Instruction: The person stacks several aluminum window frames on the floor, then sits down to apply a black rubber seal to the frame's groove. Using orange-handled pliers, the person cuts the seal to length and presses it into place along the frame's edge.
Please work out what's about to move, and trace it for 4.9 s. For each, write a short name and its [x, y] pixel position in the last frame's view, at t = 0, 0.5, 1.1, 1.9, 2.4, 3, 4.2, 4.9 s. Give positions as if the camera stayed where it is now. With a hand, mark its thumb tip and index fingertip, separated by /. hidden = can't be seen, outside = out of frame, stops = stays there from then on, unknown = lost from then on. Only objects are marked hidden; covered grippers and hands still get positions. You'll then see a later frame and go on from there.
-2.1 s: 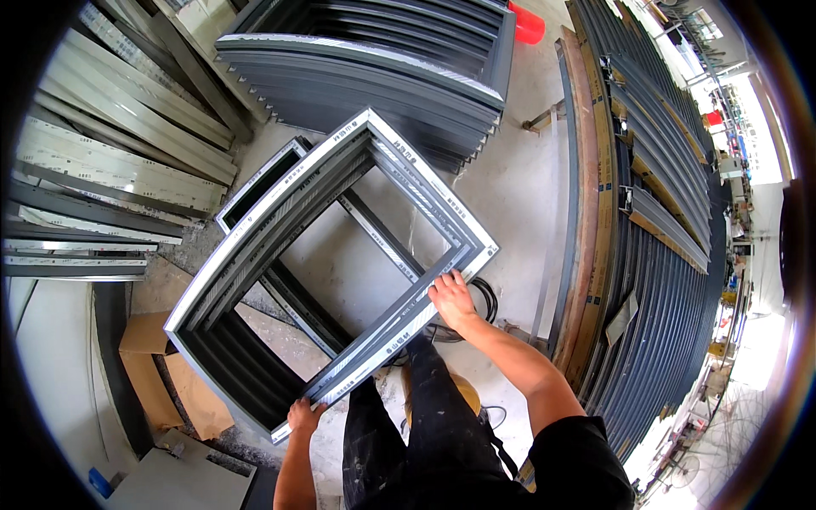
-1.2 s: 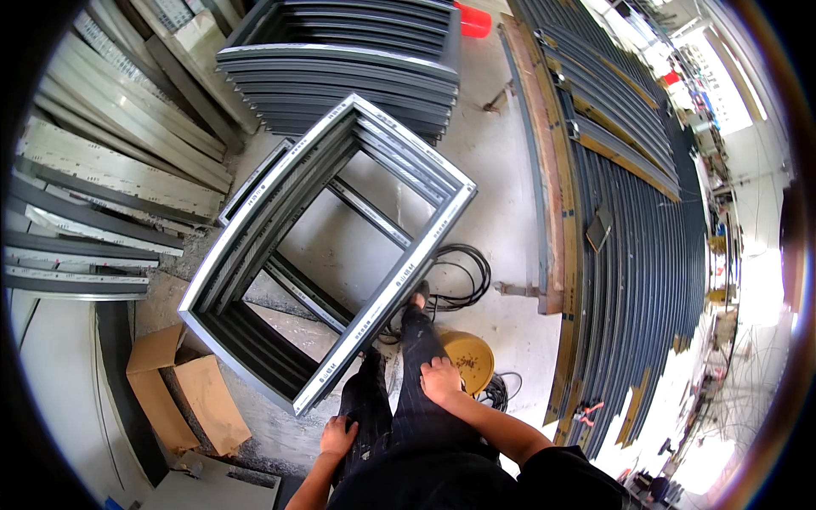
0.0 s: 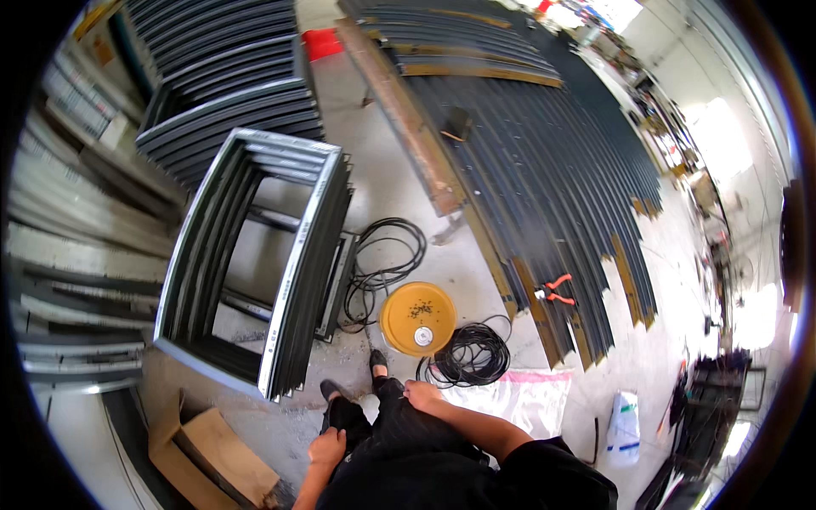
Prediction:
yellow bucket: [418, 319] [418, 319] [418, 319] [418, 319] [418, 309] [420, 372] [360, 349] [367, 352]
left hand: [345, 432]/[335, 438] [315, 441]/[308, 444] [304, 430]/[302, 430] [323, 391]/[321, 400] [382, 402]/[383, 420] [408, 391]/[409, 404] [371, 338]/[369, 339] [406, 405]/[414, 397]
right hand: [403, 395]/[407, 393] [380, 410]/[389, 409] [367, 399]/[380, 398] [373, 356]/[389, 357] [420, 298]/[415, 292] [423, 327]/[416, 323] [404, 287]/[401, 284] [404, 244]/[402, 244]

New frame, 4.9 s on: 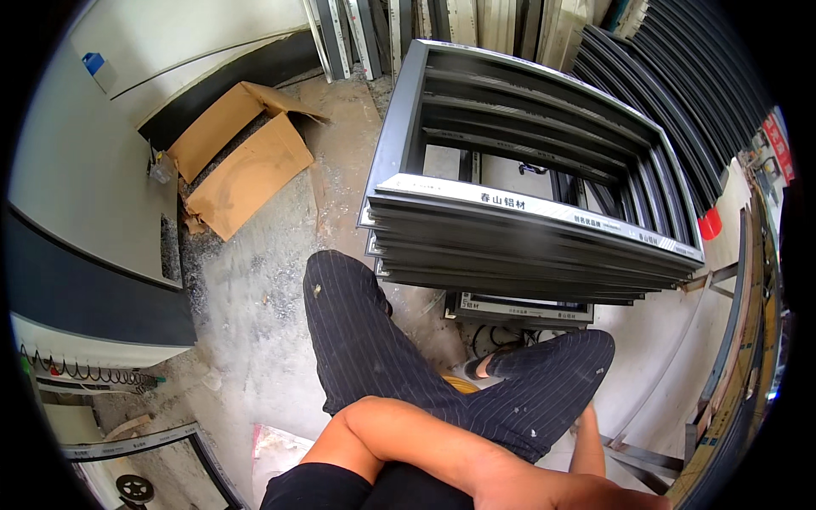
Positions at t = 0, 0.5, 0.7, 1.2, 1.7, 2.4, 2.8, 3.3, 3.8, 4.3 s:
grey aluminum window frame: [529, 153] [538, 155] [543, 171] [535, 176] [529, 172] [522, 175] [538, 171] [548, 162] stops
black rubber seal strip: [500, 339] [500, 339] [500, 339] [500, 339] [540, 373] [526, 370] [562, 367] [555, 337] [461, 197] [517, 226]
right hand: [580, 383]/[577, 381] [622, 220]/[629, 214] [611, 210]/[611, 215] [631, 231]/[634, 227] [538, 385]/[535, 387] [491, 362]/[487, 359] [556, 355]/[556, 351] [663, 226]/[665, 207] [542, 229]/[549, 212] [519, 333]/[525, 319]

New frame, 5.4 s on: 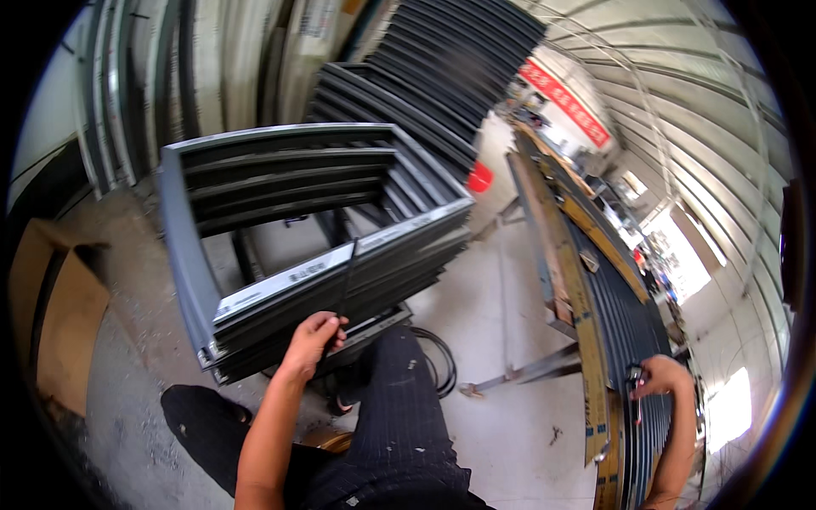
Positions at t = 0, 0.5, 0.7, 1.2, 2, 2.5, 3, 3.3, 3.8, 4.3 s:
grey aluminum window frame: [306, 210] [306, 210] [301, 197] [310, 232] [302, 255] stops
black rubber seal strip: [342, 306] [251, 317] [240, 253] [288, 298] [318, 377] [336, 384] [329, 377] [326, 375] [326, 373] [328, 368]
orange-handled pliers: [636, 386] [394, 410] [365, 426] [376, 417] [345, 411] [356, 413] [343, 413] [338, 411] stops
left hand: [337, 319]/[345, 323] [258, 351]/[259, 346] [241, 297]/[236, 297] [286, 324]/[283, 331] [320, 421]/[315, 418] outside/[269, 508] outside outside outside outside
right hand: [630, 401]/[641, 389] [382, 402]/[368, 423] [347, 415]/[337, 431] [375, 410]/[346, 418] [365, 421]/[333, 391] [360, 425]/[348, 410] [349, 423]/[332, 404] [344, 421]/[327, 401] stops

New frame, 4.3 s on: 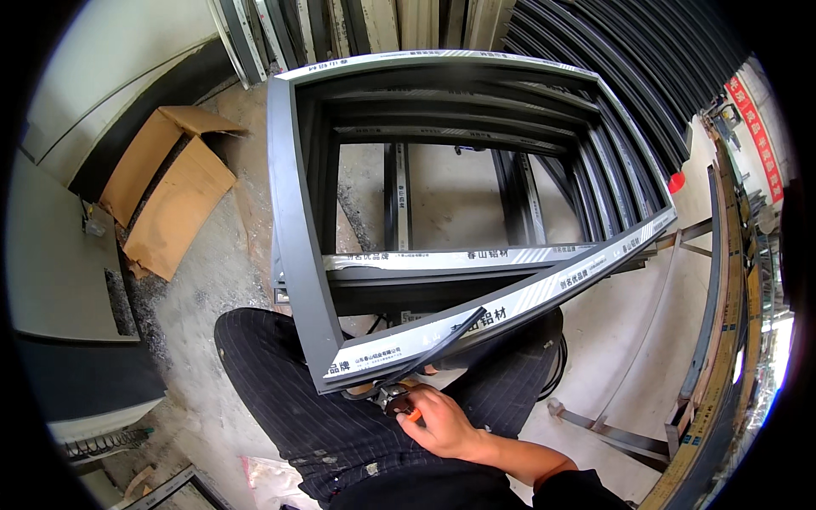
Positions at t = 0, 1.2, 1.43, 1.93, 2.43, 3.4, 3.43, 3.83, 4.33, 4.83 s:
grey aluminum window frame: [459, 207] [459, 207] [459, 207] [455, 185] [417, 176] [450, 156] [451, 155] [470, 185] [450, 202] [450, 202]
black rubber seal strip: [418, 361] [549, 385] [549, 385] [549, 385] [549, 385] [373, 342] [376, 342] [413, 394] [364, 382] [471, 369]
orange-handled pliers: [402, 405] [456, 380] [451, 382] [398, 357] [393, 360] [382, 367] [386, 367] [466, 384] [461, 386] [487, 401]
left hand: [296, 482]/[299, 486] [358, 421]/[356, 413] [356, 415]/[353, 408] [356, 314]/[351, 298] [345, 293]/[339, 281] [342, 277]/[342, 266] [341, 276]/[341, 266] [359, 320]/[359, 305] [308, 380]/[307, 375] [424, 433]/[447, 413]
right hand: [399, 419]/[399, 393] [446, 390]/[452, 381] [450, 390]/[452, 375] [395, 361]/[397, 359] [364, 346]/[369, 347] [366, 376]/[367, 367] [368, 377]/[368, 368] [449, 404]/[446, 381] [459, 409]/[451, 379] [474, 382]/[472, 382]

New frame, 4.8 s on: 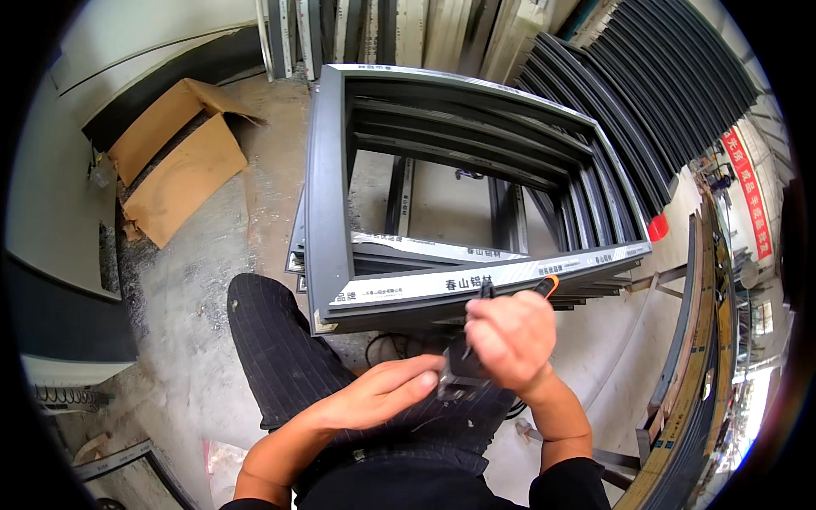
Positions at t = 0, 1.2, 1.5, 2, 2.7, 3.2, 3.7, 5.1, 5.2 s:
black rubber seal strip: [465, 344] [390, 320] [393, 315] [399, 332] [405, 340] [429, 359] [424, 343] [312, 318] [312, 319]
orange-handled pliers: [491, 344] [423, 411] [438, 390] [414, 386] [407, 391] [428, 407] [459, 429] [469, 411] [469, 411]
left hand: [430, 381]/[447, 373] [373, 389]/[388, 393] [386, 357]/[403, 368] [376, 376]/[376, 370] [374, 378]/[370, 373] [387, 386]/[381, 388] [386, 383]/[395, 384] [315, 289]/[309, 273] [316, 289]/[310, 272]
right hand: [480, 330]/[481, 322] [422, 431]/[403, 407] [431, 418]/[425, 379] [423, 410]/[410, 365] [422, 412]/[406, 372] [446, 424]/[431, 393] [460, 442]/[460, 412] [338, 387]/[344, 377] [340, 386]/[346, 377]

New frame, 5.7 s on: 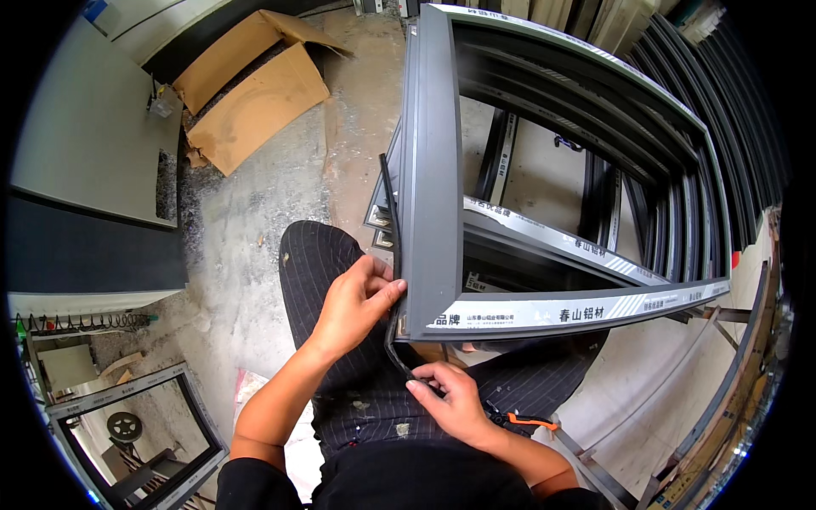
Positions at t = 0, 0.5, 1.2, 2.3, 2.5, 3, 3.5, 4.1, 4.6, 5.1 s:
left hand: [399, 283]/[388, 278] [399, 297]/[378, 306] [399, 303]/[377, 315] [398, 306]/[391, 322] [398, 315]/[389, 330] [404, 298]/[398, 317] [410, 301]/[401, 317] [404, 256]/[406, 275] [403, 210]/[407, 240] [400, 187]/[395, 227]
right hand: [411, 386]/[417, 375] [419, 381]/[425, 369] [422, 379]/[428, 370] [416, 381]/[421, 370] [417, 380]/[422, 369] [424, 397]/[427, 387] [420, 397]/[422, 386] [417, 397]/[421, 386] stops

